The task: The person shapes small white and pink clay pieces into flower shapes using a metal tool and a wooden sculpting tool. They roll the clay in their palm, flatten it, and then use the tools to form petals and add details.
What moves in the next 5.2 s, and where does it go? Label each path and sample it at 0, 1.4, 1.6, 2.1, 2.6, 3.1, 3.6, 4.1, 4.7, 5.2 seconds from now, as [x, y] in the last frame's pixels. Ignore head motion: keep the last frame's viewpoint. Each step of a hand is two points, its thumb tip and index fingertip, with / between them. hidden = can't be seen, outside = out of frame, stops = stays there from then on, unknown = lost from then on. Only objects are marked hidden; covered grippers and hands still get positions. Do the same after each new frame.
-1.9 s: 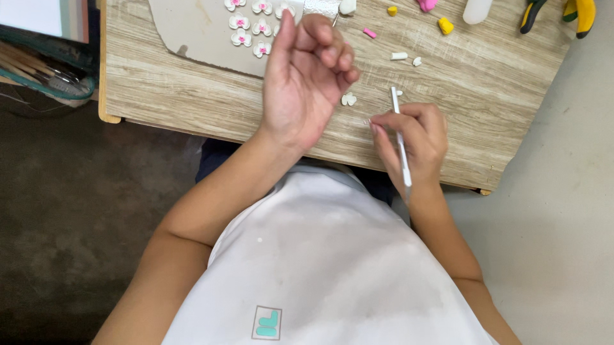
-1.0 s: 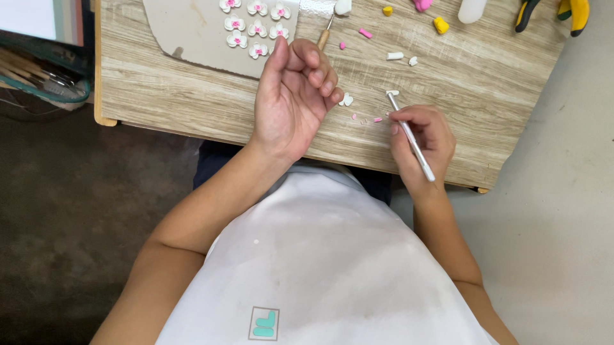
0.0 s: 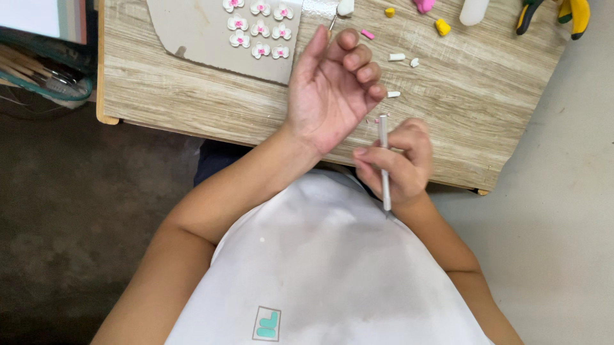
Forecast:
silver metal craft knife: [385, 165] [407, 153] [399, 162] [388, 157] [389, 159] [390, 159] [394, 148] [391, 161] [389, 164] [408, 160]
left hand: [323, 31]/[349, 49] [328, 33]/[364, 47] [329, 36]/[363, 49] [334, 40]/[372, 53] [331, 38]/[374, 59] [332, 40]/[374, 59] [333, 37]/[370, 53] [330, 37]/[370, 58] [329, 38]/[370, 65] [323, 37]/[363, 57]
right hand: [360, 155]/[364, 151] [383, 156]/[386, 147] [375, 159]/[381, 149] [369, 157]/[375, 152] [371, 157]/[379, 155] [372, 158]/[380, 155] [382, 148]/[380, 144] [376, 161]/[382, 155] [371, 163]/[381, 160] [407, 159]/[389, 151]

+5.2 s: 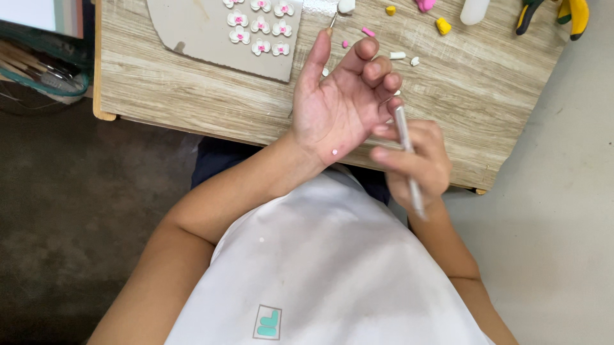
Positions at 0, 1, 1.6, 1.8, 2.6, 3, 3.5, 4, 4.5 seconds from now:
silver metal craft knife: [410, 161] [376, 158] [378, 137] [379, 135] [392, 133] [409, 135] [377, 157] [407, 172] [386, 172]
tiny pale pink clay petal: [335, 151] [338, 156] [350, 125] stops
tiny pale pink clay petal: hidden hidden hidden hidden [365, 120] [377, 121] [342, 147] [338, 144] [341, 149]
left hand: [326, 36]/[366, 57] [337, 49]/[375, 69] [248, 44]/[296, 65] [257, 44]/[304, 70] [280, 51]/[317, 78] [302, 48]/[336, 72] [350, 36]/[388, 52] [340, 33]/[382, 50] [343, 38]/[386, 54]
right hand: [409, 160]/[390, 152] [347, 157]/[342, 150] [353, 122]/[360, 122] [352, 122]/[360, 122] [365, 117]/[371, 120] [381, 121]/[386, 126] [346, 149]/[348, 147] [407, 170]/[387, 159] [375, 171]/[389, 168]

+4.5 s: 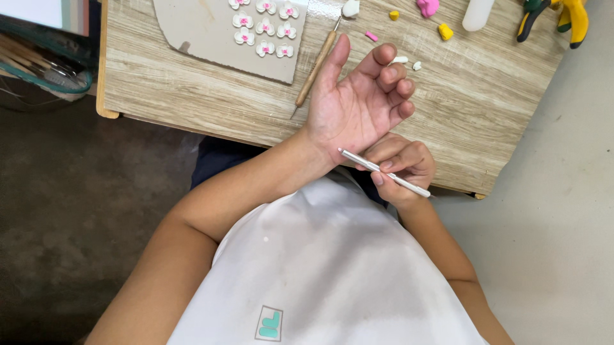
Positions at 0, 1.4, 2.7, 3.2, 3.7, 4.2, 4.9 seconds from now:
silver metal craft knife: [386, 173] [383, 179] [376, 160] [376, 159] [390, 135] [389, 136] [434, 118]
tiny pale pink clay petal: [341, 149] [340, 150] [338, 157] [340, 157] [360, 122] stops
left hand: [345, 39]/[387, 55] [344, 39]/[388, 62] [340, 44]/[385, 73] [338, 43]/[383, 72] [303, 61]/[332, 79] [304, 83]/[296, 83] [320, 105]/[287, 102]
right hand: [375, 172]/[389, 169] [372, 172]/[386, 172] [341, 161]/[341, 151] [345, 157]/[344, 150] [367, 123]/[369, 122] [361, 125]/[369, 125] [422, 132]/[424, 127]

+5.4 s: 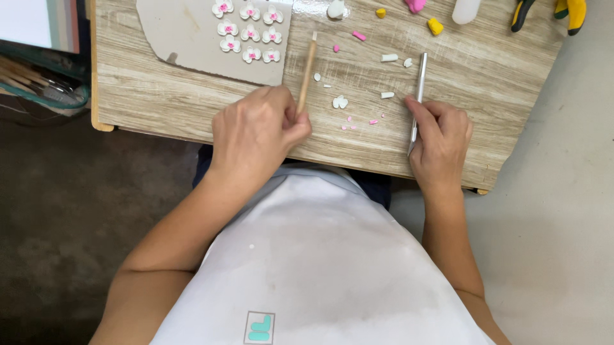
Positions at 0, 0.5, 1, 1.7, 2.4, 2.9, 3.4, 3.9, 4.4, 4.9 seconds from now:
wooden ball-tip sculpting tool: [305, 81] [360, 110] [419, 156] [391, 166] [406, 159] [384, 170] [379, 169] [371, 164] [352, 153] [351, 151]
tiny pale pink clay petal: [353, 127] [353, 127] [353, 127] [353, 127] [353, 127] [353, 127] [352, 128] [348, 121] [338, 106] [338, 105]
left hand: [306, 115]/[280, 120] [344, 142]/[327, 143] [325, 114]/[315, 122] [316, 99]/[306, 121] stops
right hand: [428, 113]/[411, 100] [401, 113]/[407, 96] [387, 142]/[395, 139] [368, 148]/[374, 152] [388, 156]/[397, 143] [357, 146]/[368, 150] [359, 145]/[365, 150] [353, 136]/[359, 141] [343, 123]/[347, 132] [343, 123]/[345, 131]

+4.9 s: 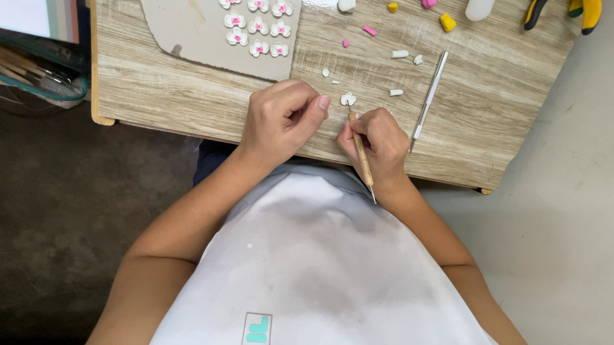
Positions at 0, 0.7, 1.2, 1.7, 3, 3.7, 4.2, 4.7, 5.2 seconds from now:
wooden ball-tip sculpting tool: [361, 149] [363, 149] [364, 148] [364, 148] [391, 164] [389, 160] [404, 122] [394, 128] [392, 129]
tiny pale pink clay petal: [352, 125] [352, 125] [352, 125] [352, 125] [352, 125] [352, 123] [350, 102] stops
right hand: [351, 120]/[353, 128] [351, 119]/[355, 127] [350, 118]/[354, 127] [350, 119]/[355, 126] [366, 143]/[378, 148] [363, 143]/[374, 143] [374, 110]/[377, 106] [367, 110]/[373, 111] [365, 110]/[372, 110]

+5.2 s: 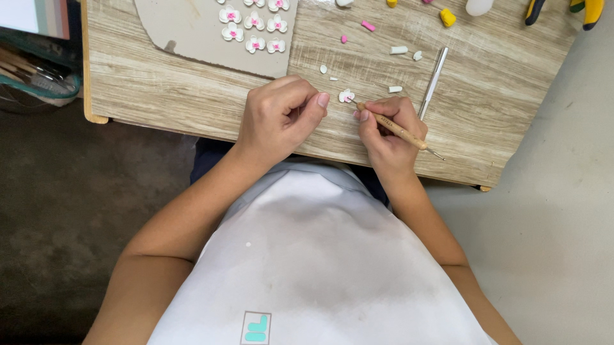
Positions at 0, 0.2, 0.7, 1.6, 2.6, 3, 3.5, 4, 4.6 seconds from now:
wooden ball-tip sculpting tool: [391, 127] [392, 126] [394, 125] [393, 125] [392, 124] [406, 141] [404, 138] stops
right hand: [364, 106]/[371, 107] [365, 107]/[371, 107] [368, 107]/[373, 107] [368, 107]/[373, 107] [363, 108]/[369, 109] [377, 123]/[385, 126] [375, 119]/[383, 123] stops

